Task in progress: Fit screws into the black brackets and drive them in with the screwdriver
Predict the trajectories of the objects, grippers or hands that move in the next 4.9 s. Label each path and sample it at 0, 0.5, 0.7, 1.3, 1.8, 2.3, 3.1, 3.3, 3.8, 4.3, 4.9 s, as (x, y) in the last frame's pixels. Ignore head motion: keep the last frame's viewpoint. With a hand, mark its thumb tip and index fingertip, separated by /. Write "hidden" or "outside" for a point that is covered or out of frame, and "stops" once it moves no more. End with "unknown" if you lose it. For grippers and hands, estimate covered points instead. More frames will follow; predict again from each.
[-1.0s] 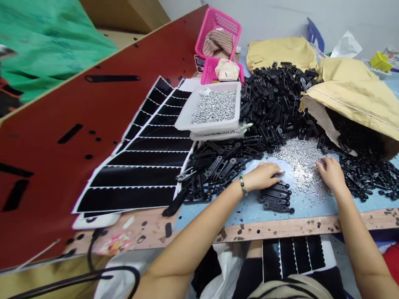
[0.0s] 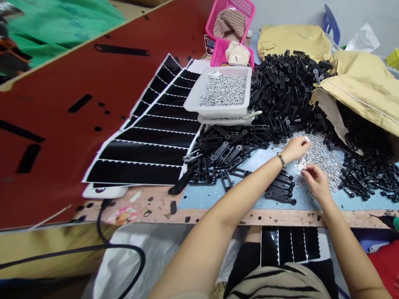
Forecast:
black bracket: (278, 169) (275, 172) (276, 173) (285, 172) (285, 172) (285, 172) (285, 172) (285, 172) (288, 178) hidden hidden
left hand: (311, 145)/(310, 149) (273, 163)/(265, 162) (275, 169)/(273, 166) (286, 179)/(287, 184) (286, 179)/(287, 183) (306, 160)/(308, 162) (284, 185)/(284, 187) (283, 187)/(284, 191) (284, 170)/(288, 167) (283, 176)/(282, 177) (283, 181)/(286, 171)
right hand: (303, 171)/(303, 171) (287, 174)/(284, 176) (284, 174)/(282, 176) (320, 160)/(317, 163) (322, 164)/(320, 165) (320, 162)/(317, 162) (311, 179)/(308, 178) (291, 193)/(287, 194) (284, 193)/(281, 196) (311, 168)/(309, 171) (290, 199)/(287, 202)

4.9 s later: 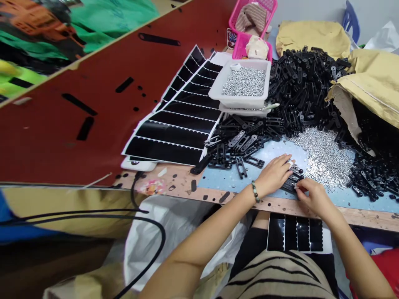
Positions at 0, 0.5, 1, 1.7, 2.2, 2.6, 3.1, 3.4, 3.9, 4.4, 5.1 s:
green electric screwdriver: outside outside outside (350, 171) (339, 167) (345, 171) (341, 176) (335, 161) (340, 176) (341, 182) (353, 187)
left hand: (292, 172)/(296, 163) (289, 195)/(296, 169) (290, 194)/(292, 164) (290, 192)/(292, 166) stops
right hand: (298, 189)/(295, 192) (293, 192)/(291, 192) outside (327, 167)/(329, 164) (309, 168)/(310, 163) (318, 169)/(317, 164) (312, 173)/(311, 169) (300, 162)/(303, 160) (302, 178)/(301, 173) (304, 184)/(301, 177) (316, 191)/(312, 184)

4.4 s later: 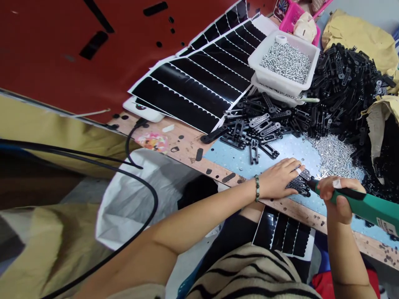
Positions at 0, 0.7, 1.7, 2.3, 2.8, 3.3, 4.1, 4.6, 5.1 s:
green electric screwdriver: (363, 205) (377, 221) (390, 244) outside outside outside stops
small sheet of black adhesive pads: (283, 233) (283, 233) (283, 233) (283, 233) (283, 233) (285, 236) (282, 244) (284, 249) (293, 251)
right hand: (338, 198)/(335, 190) (354, 211)/(351, 203) (346, 217)/(345, 210) outside outside (306, 279)/(310, 257) (306, 258)/(315, 247) (308, 259)/(314, 246) (316, 254)/(316, 246)

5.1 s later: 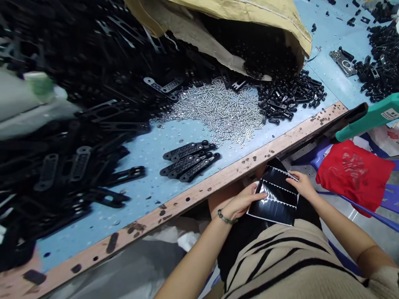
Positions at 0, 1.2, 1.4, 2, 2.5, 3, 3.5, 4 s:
small sheet of black adhesive pads: (276, 194) (250, 230) (242, 233) (232, 218) stops
strip of black adhesive pads: hidden (211, 214) (189, 218) (161, 234) (184, 217) (183, 209) (129, 230) (169, 216)
left hand: (269, 194)/(270, 186) (183, 218)/(233, 202) (162, 218)/(199, 193) (162, 221)/(167, 203) (175, 212)/(182, 190) (176, 206)/(181, 188) (132, 213)/(157, 207) (164, 211)/(169, 193)
right hand: (287, 178)/(286, 173) (218, 219)/(217, 207) (199, 228)/(180, 224) unknown

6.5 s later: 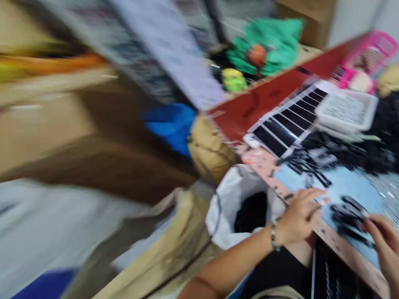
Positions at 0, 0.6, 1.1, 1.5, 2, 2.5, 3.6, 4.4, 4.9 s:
strip of black adhesive pads: hidden (332, 219) (334, 222) (336, 216) (334, 196) (341, 219) (336, 191) (339, 210) (346, 209)
left hand: (323, 217)/(332, 207) (332, 215)/(344, 208) (331, 213)/(346, 208) (335, 211)/(347, 207) (343, 200)/(360, 192) (341, 213)/(356, 208) (345, 193)/(359, 182) (340, 203)/(354, 200) (348, 207)/(360, 199)
right hand: (360, 214)/(361, 213) (357, 205)/(357, 209) (355, 206)/(354, 210) (356, 209)/(359, 211) (371, 213)/(371, 211) (366, 206)/(365, 209) (370, 200)/(366, 200) (366, 198)/(363, 200) (366, 198)/(371, 194)

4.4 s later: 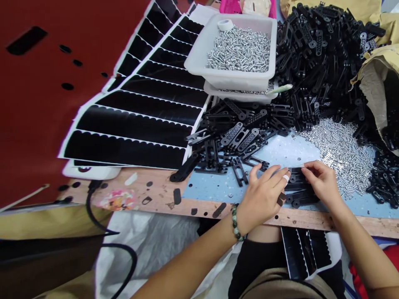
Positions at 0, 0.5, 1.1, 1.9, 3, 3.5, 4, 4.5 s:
bunch of black brackets: (299, 187) (299, 187) (299, 187) (312, 211) (296, 192) stops
strip of black adhesive pads: (281, 199) (287, 194) hidden hidden hidden hidden hidden hidden
left hand: (281, 190)/(293, 178) (289, 189)/(298, 174) (299, 195)/(305, 172) (323, 225)/(319, 219) (301, 216)/(287, 176) (290, 229)/(301, 217) (291, 227)/(305, 211) (296, 239)/(300, 216)
right hand: (304, 169)/(302, 170) (304, 168)/(308, 159) (298, 199)/(295, 182) (333, 210)/(321, 192) (318, 193)/(316, 187) (307, 201)/(306, 200) (308, 200)/(307, 198) (301, 234)/(295, 220)

